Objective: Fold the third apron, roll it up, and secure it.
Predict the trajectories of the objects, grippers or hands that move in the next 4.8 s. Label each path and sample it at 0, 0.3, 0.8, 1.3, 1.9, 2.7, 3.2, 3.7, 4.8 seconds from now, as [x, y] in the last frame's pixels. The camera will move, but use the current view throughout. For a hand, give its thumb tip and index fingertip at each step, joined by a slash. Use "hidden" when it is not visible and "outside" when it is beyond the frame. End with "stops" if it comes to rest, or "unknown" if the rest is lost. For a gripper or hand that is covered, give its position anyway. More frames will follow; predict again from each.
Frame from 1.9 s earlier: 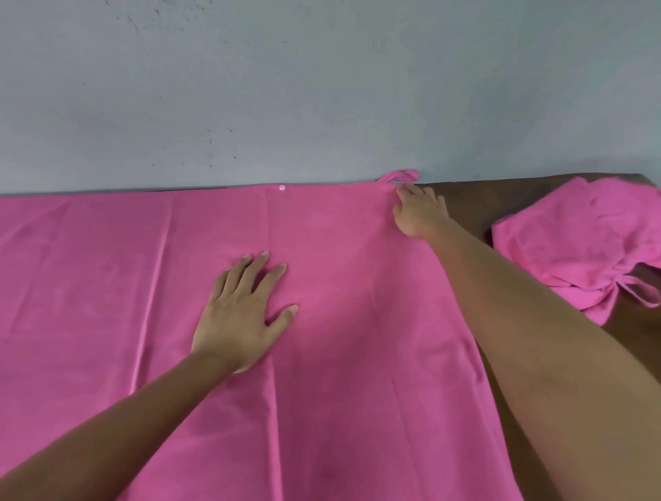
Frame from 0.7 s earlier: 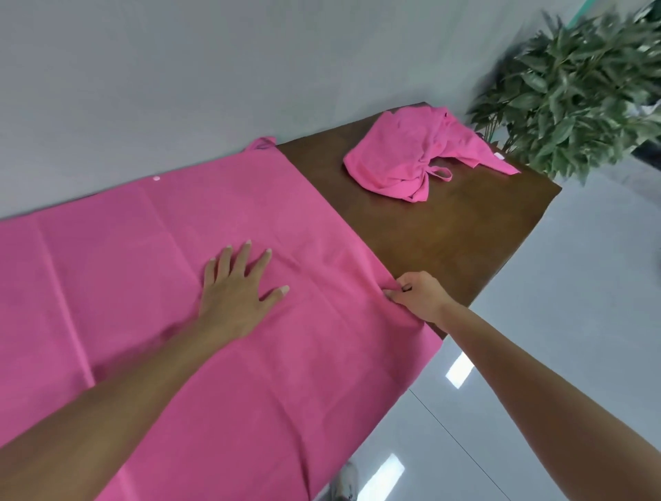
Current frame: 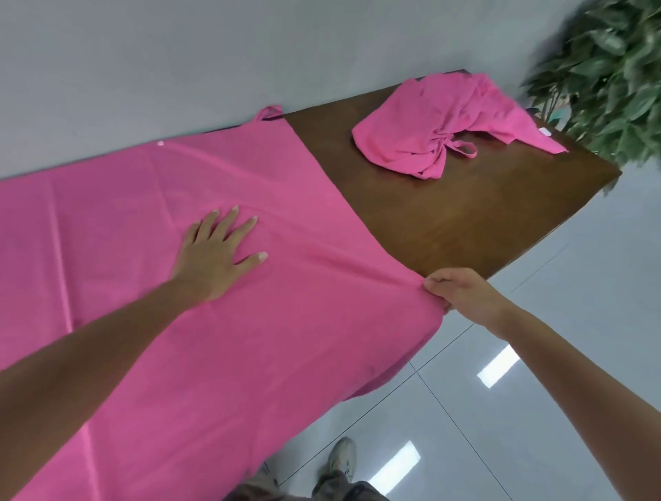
pink apron: [176, 315] [185, 319] [223, 318] [233, 292] [233, 270] [229, 279] [129, 370] outside outside
left hand: [262, 252]/[252, 215] [262, 255]/[252, 217] [325, 234]/[319, 211] [336, 212]/[328, 192] [333, 186]/[339, 181] [321, 180]/[320, 181] [242, 206]/[238, 209] [87, 283]/[84, 283] outside
right hand: [426, 282]/[425, 296] [424, 283]/[426, 291] [431, 297]/[448, 300] [436, 303]/[443, 304] [427, 300]/[436, 302] [422, 308]/[434, 318] [380, 380]/[384, 395] outside outside

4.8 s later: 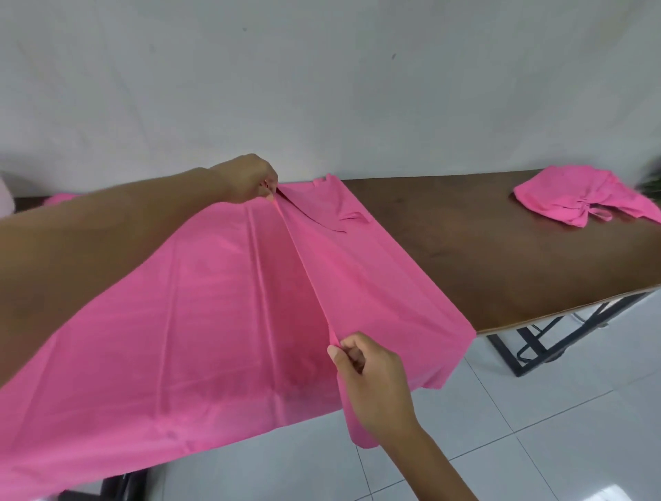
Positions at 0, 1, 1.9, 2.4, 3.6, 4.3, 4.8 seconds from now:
pink apron: [248, 305] [125, 319] [93, 336] [88, 336] [163, 332] [148, 320] [140, 304]
left hand: [267, 197]/[267, 196] [57, 184]/[66, 183] outside outside outside [114, 277]/[110, 276] [131, 268]/[137, 260]
right hand: [331, 348]/[345, 369] outside outside outside [181, 355]/[180, 330] [204, 281]/[205, 264] [162, 254]/[167, 244]

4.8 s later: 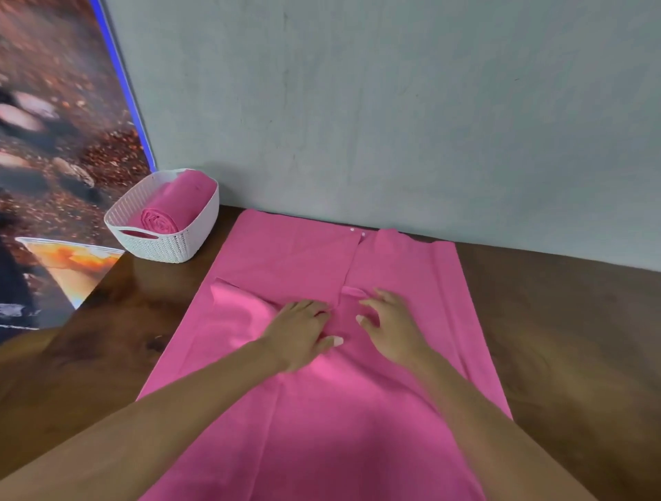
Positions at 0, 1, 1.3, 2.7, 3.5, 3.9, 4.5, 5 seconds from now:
pink apron: [330, 367] [321, 321] [320, 314] [323, 337] [317, 332] [324, 328] [325, 351] [329, 379]
left hand: [347, 336]/[329, 310] [248, 219]/[244, 220] [249, 220]/[244, 224] [280, 250]/[276, 246] [275, 235]/[270, 233] [256, 220]/[253, 220] [239, 215]/[239, 219] [251, 239]/[245, 243]
right hand: [360, 315]/[360, 300] [385, 242]/[389, 226] [386, 241]/[388, 230] [403, 265]/[402, 256] [433, 251]/[433, 254] [481, 251]/[460, 243] [561, 299]/[543, 309] [548, 365]/[554, 382]

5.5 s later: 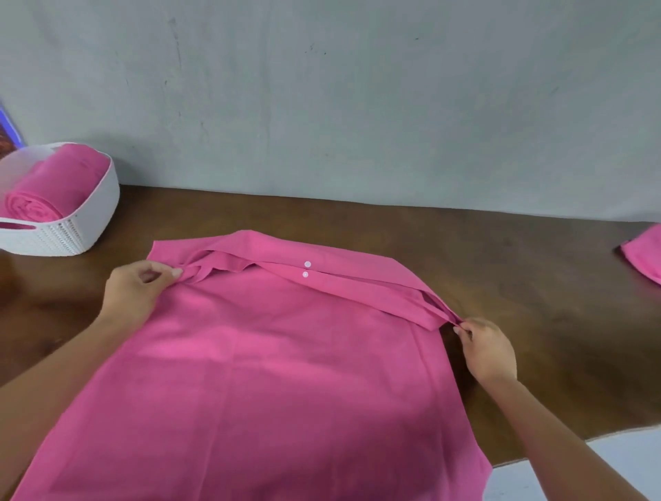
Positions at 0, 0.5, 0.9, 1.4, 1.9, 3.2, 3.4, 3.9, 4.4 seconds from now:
pink apron: [274, 377] [339, 448] outside outside outside outside [403, 469] [384, 415] [365, 342]
left hand: [181, 276]/[179, 280] [201, 375]/[197, 383] [212, 496]/outside outside outside [166, 465]/[175, 455] [177, 422]/[181, 417] [195, 322]/[197, 321] [211, 254]/[218, 253]
right hand: [462, 331]/[462, 340] [526, 396]/[523, 400] [583, 458]/[582, 466] [625, 485]/[621, 497] [631, 490]/[631, 500] [565, 397]/[557, 400] [549, 375]/[545, 377] [508, 314]/[506, 313] [481, 268]/[480, 268]

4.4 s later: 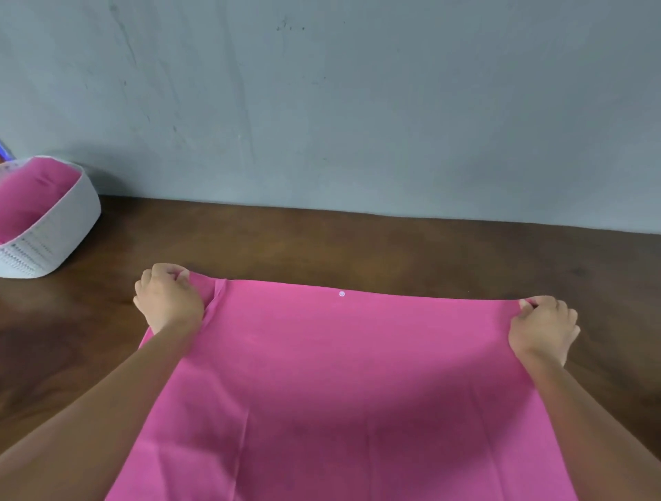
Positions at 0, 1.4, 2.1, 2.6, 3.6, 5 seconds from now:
pink apron: [346, 403] [361, 302] [371, 352] [371, 352] [371, 352] [441, 389]
left hand: [177, 277]/[186, 276] [229, 199]/[225, 196] [359, 245]/[351, 240] [474, 330]/[453, 291] [470, 330]/[451, 293] [546, 322]/[548, 327]
right hand: [530, 309]/[529, 308] [493, 219]/[496, 219] [487, 252]/[496, 241] [524, 322]/[532, 297] outside outside

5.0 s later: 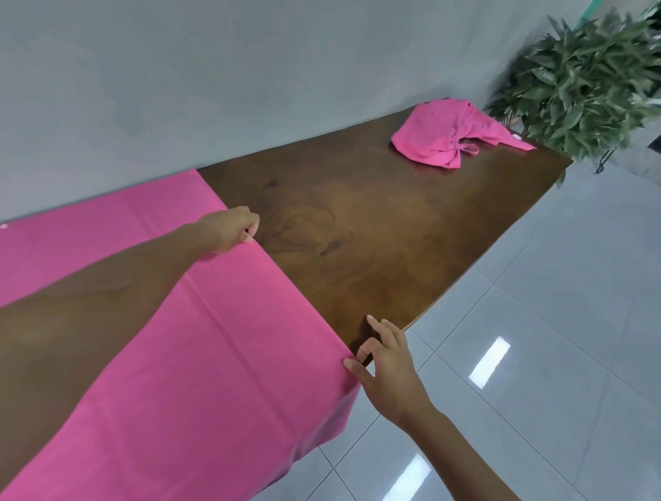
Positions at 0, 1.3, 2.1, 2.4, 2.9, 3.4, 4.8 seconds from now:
pink apron: [176, 341] outside outside outside outside outside outside
left hand: [244, 235]/[241, 239] outside outside outside outside outside outside
right hand: [344, 356]/[354, 363] outside outside outside outside outside outside

